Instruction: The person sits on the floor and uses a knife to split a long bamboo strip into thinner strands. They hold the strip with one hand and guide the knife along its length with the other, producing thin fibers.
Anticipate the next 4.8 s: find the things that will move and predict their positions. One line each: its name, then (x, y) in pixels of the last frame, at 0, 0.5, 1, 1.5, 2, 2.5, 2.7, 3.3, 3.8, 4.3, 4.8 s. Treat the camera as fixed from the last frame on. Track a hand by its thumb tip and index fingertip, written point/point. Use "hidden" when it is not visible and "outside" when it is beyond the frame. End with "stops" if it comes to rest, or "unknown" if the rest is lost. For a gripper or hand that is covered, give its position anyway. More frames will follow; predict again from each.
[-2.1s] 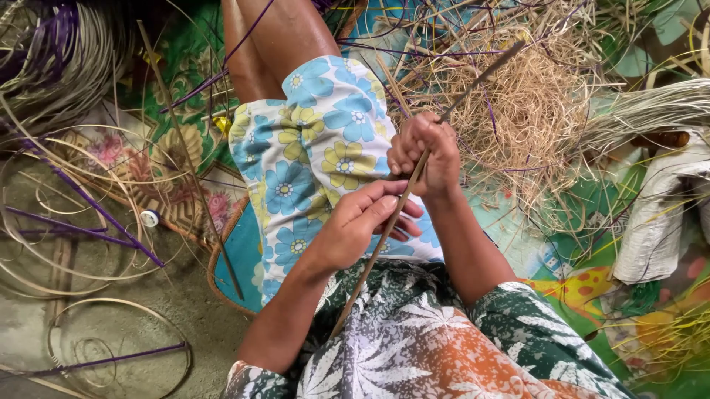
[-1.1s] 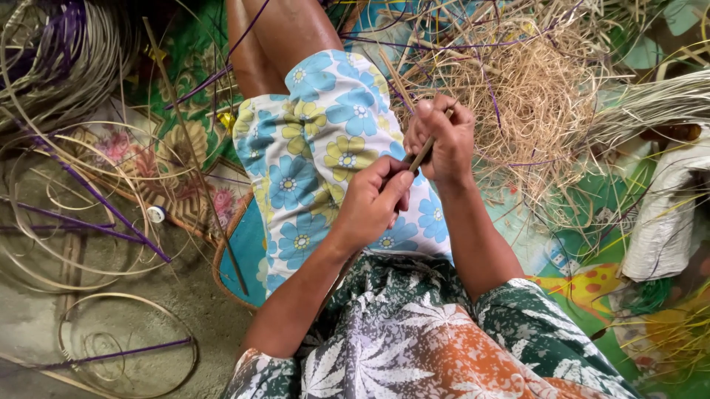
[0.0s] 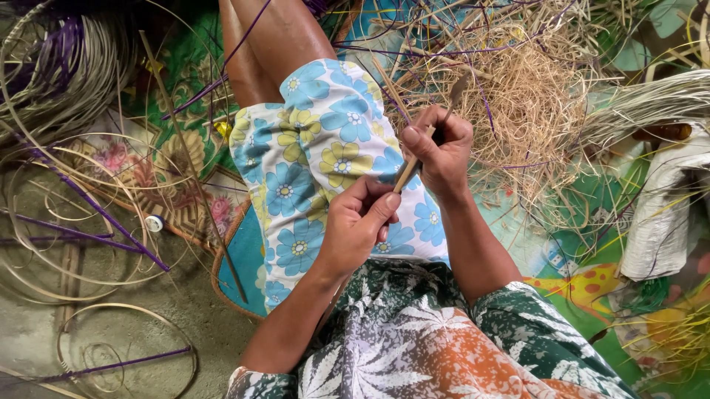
curved knife with wooden handle: (433, 131) (430, 130) (429, 132) (425, 133) (430, 134) (450, 127) (441, 136) (478, 100) (471, 112) (449, 128) (464, 114)
long thin bamboo strip: (388, 203) (387, 204) (387, 204) (387, 206) (394, 208) (401, 206) (405, 195) (427, 179) (436, 170) (433, 150) (450, 143)
left hand: (395, 196)/(398, 195) (392, 198)/(393, 196) (392, 199)/(393, 199) (390, 201)/(393, 202) (391, 207)/(399, 185) (398, 212)/(408, 190) (400, 204)/(411, 179) (392, 234)/(404, 207) (403, 226)/(411, 202) (402, 191)/(417, 202) (395, 219)/(401, 235)
right hand: (404, 127)/(418, 143) (400, 131)/(414, 149) (399, 131)/(411, 150) (399, 129)/(404, 154) (415, 111)/(420, 133) (494, 94)/(440, 129) (473, 106)/(427, 143) (534, 63)/(485, 94) (517, 79)/(472, 109) (489, 96)/(440, 130) (513, 78)/(464, 116)

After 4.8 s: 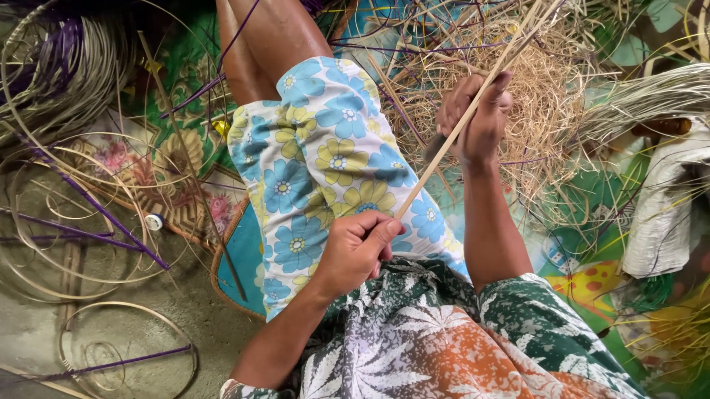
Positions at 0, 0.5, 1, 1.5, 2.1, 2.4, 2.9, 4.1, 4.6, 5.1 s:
curved knife with wooden handle: (464, 115) (424, 153) (400, 146) (386, 141) (476, 203) (441, 186) (444, 141) (436, 124) (403, 130) (407, 132)
long thin bamboo strip: (449, 144) (428, 133) (390, 111) (380, 116) (332, 99) (388, 87) (392, 92) (408, 84) (396, 90) (391, 115)
left hand: (396, 220)/(402, 236) (403, 189)/(410, 207) (371, 27)/(393, 27) (350, 14)/(369, 18) outside outside outside/(380, 1) (365, 145)/(360, 147) (359, 158)/(354, 158) (348, 189)/(348, 189)
right hand: (512, 79)/(464, 118) (439, 128)/(411, 167) (405, 127)/(398, 168) (389, 114)/(387, 163) (507, 219)/(468, 232) (422, 161)/(414, 153) (414, 155)/(408, 153) (427, 125)/(423, 106) (393, 136)/(388, 120) (399, 135)/(397, 120)

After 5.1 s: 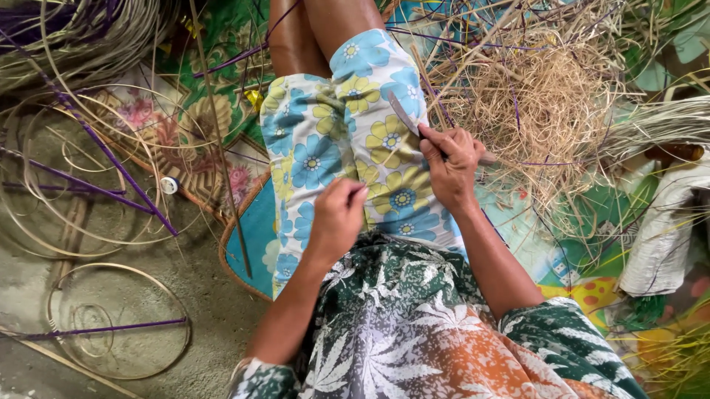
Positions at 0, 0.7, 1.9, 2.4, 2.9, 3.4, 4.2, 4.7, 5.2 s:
long thin bamboo strip: (419, 122) (435, 124) (422, 142) (420, 146) (411, 154) (418, 148) (404, 164) (383, 187) (410, 159)
left hand: (367, 189)/(366, 190) (414, 143)/(407, 149) (404, 159)/(403, 160) (396, 173)/(390, 176) (371, 203)/(370, 200) (402, 164)/(397, 166) (367, 207)/(367, 208) (332, 248)/(333, 245) (375, 205)/(381, 203)
right hand: (422, 142)/(423, 127) (432, 143)/(435, 131) (429, 148)/(432, 138) (429, 148)/(433, 140) (431, 147)/(434, 142) (431, 148)/(435, 133) stops

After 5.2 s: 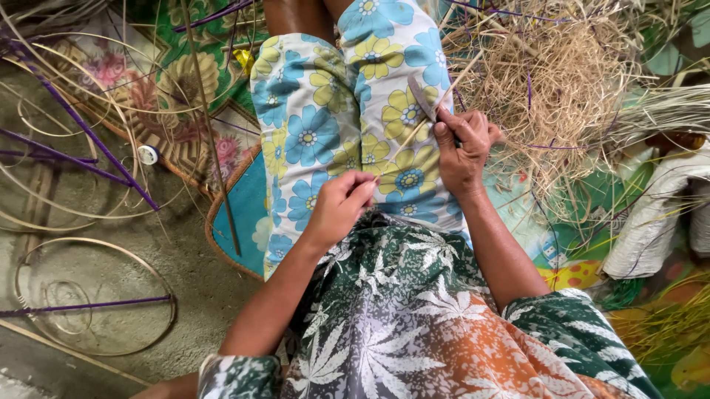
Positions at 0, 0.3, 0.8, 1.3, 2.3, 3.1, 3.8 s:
curved knife with wooden handle: (443, 122) (440, 124) (435, 131) (436, 129) (477, 122) (440, 137) (439, 135)
long thin bamboo strip: (410, 136) (414, 137) (409, 142) (401, 152) (371, 184) (420, 136) (394, 163)
left hand: (371, 184)/(377, 182) (390, 168)/(395, 165) (376, 183)/(382, 178) (365, 199)/(371, 194) (318, 239)/(325, 234) (403, 149)/(406, 152) (359, 204)/(365, 204)
right hand: (436, 124)/(440, 109) (434, 125)/(439, 110) (430, 133)/(433, 116) (430, 131)/(435, 116) (487, 102)/(475, 100) (425, 138)/(436, 135) (433, 134)/(442, 133)

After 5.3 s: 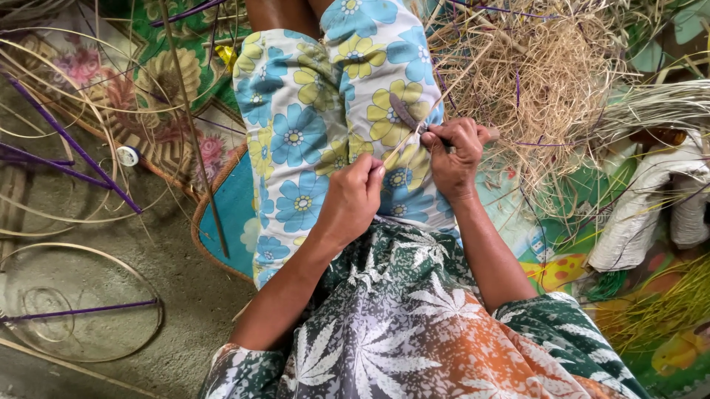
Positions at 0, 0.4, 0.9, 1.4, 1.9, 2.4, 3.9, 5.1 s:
curved knife with wooden handle: (430, 131) (434, 129) (474, 136) (431, 131) (430, 139) stops
long thin bamboo strip: (399, 147) (368, 181) (356, 194) (374, 175) (400, 151) (380, 173) (397, 153) (398, 152)
left hand: (381, 169)/(381, 174) (340, 215)/(344, 220) (323, 225)/(334, 231) (344, 207)/(350, 218) (395, 159)/(399, 162) (363, 195)/(365, 197) (391, 159)/(394, 161) (393, 158)/(396, 161)
right hand: (421, 132)/(432, 130) (428, 127)/(436, 130) (464, 122)/(463, 130) (428, 132)/(436, 132) (418, 141)/(427, 135) (420, 138)/(430, 134) (415, 143)/(427, 139) (421, 139)/(433, 142)

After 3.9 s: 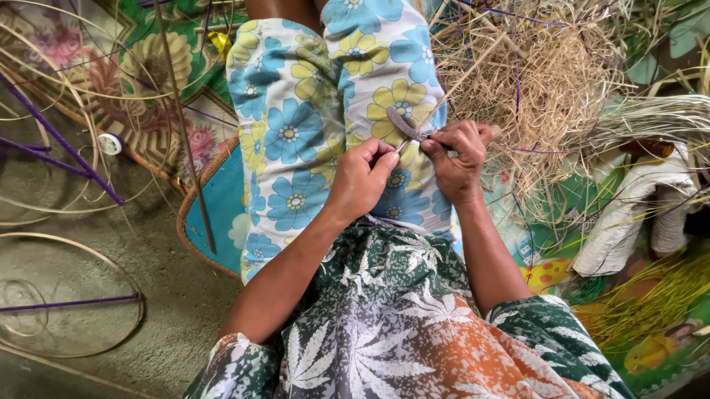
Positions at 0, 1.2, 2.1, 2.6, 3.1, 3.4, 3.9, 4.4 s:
curved knife with wooden handle: (428, 139) (432, 136) (429, 135) (460, 134) (432, 140) (430, 137) (432, 134) (445, 135)
long thin bamboo strip: (399, 149) (402, 147) (358, 197) (318, 211) (390, 162) (383, 164) (354, 196) (315, 219)
left hand: (393, 155)/(396, 156) (396, 153)/(399, 157) (338, 222)/(341, 225) (290, 252)/(292, 251) (402, 149)/(399, 146) (390, 163)/(388, 163) (350, 203)/(353, 204) (296, 243)/(298, 245)
right hand: (419, 139)/(431, 136) (424, 135)/(437, 139) (424, 134)/(436, 143) (471, 120)/(468, 132) (423, 139)/(434, 136) (425, 136)/(433, 133) (427, 135)/(436, 133) (436, 131)/(438, 134)

